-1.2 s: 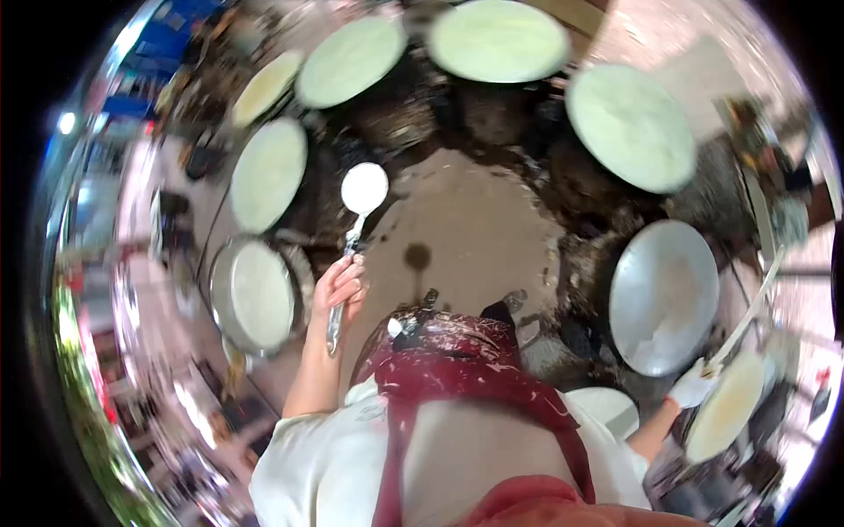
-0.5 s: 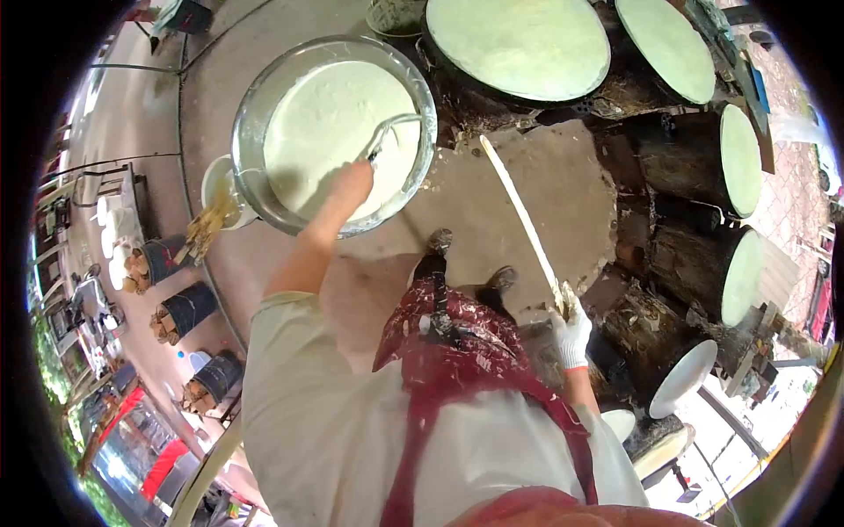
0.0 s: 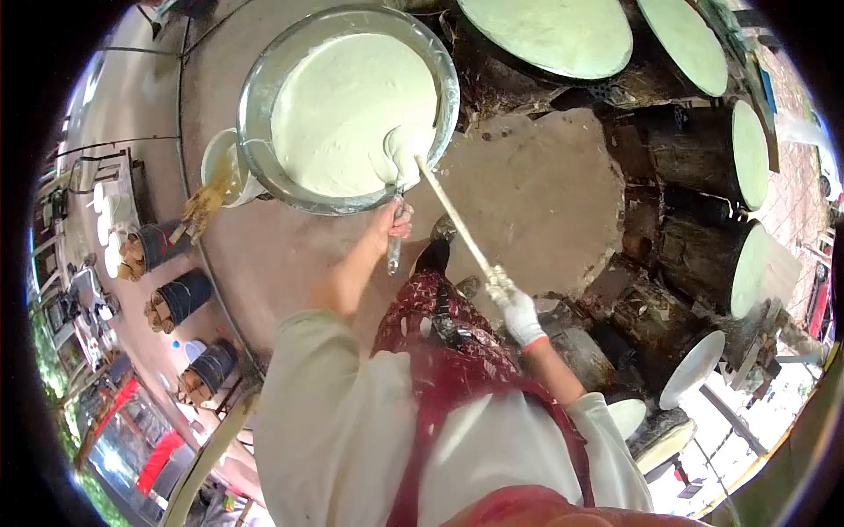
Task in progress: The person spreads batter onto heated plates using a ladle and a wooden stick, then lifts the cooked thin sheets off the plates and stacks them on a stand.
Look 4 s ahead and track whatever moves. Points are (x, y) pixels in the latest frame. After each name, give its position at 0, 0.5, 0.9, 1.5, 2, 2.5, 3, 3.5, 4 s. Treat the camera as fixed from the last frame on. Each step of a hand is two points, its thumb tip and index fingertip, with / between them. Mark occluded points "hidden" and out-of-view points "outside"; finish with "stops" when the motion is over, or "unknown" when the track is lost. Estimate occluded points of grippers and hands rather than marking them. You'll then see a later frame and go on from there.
metal ladle: (400, 191) (365, 230) (250, 18) (705, 355) (705, 427) (711, 392) (751, 365) (755, 341) (749, 341)
long wooden stick: (470, 241) (479, 272) (628, 261) (634, 396) (661, 437) (677, 409) (696, 409) (678, 417) (696, 401)
left hand: (400, 198)/(409, 210) (334, 242)/(372, 242) (247, 13)/(276, 28) (704, 344)/(696, 359) (704, 426)/(699, 427) (708, 388)/(708, 383) (747, 359)/(745, 357) (749, 340)/(748, 339) (743, 345)/(740, 343)
right hand: (494, 294)/(495, 278) (507, 356)/(512, 330) (586, 334)/(603, 316) (596, 416)/(599, 412) (644, 438)/(641, 439) (674, 403)/(670, 401) (689, 410)/(687, 408) (672, 417)/(667, 415) (685, 411)/(681, 405)

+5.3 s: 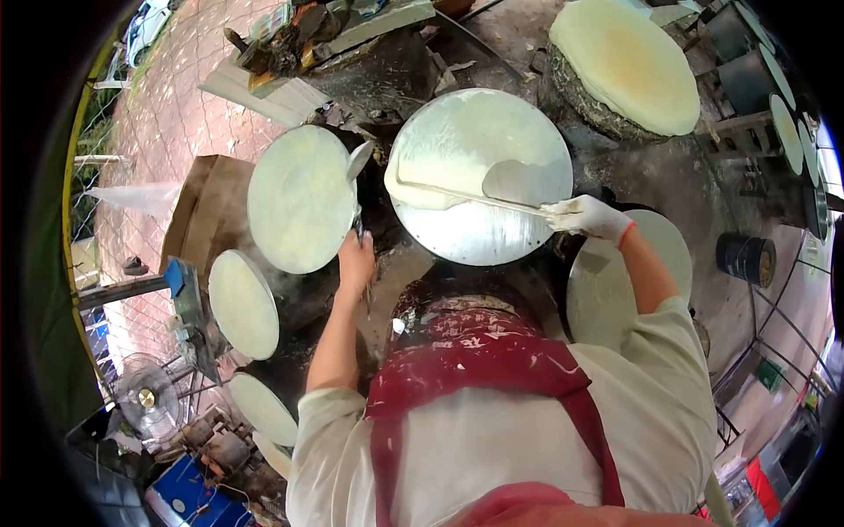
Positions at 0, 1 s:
metal ladle: (357, 211) (277, 234)
long wooden stick: (494, 203) (400, 231)
left hand: (365, 232)/(361, 242) (295, 272)/(298, 273)
right hand: (555, 223)/(546, 211) (396, 257)/(396, 261)

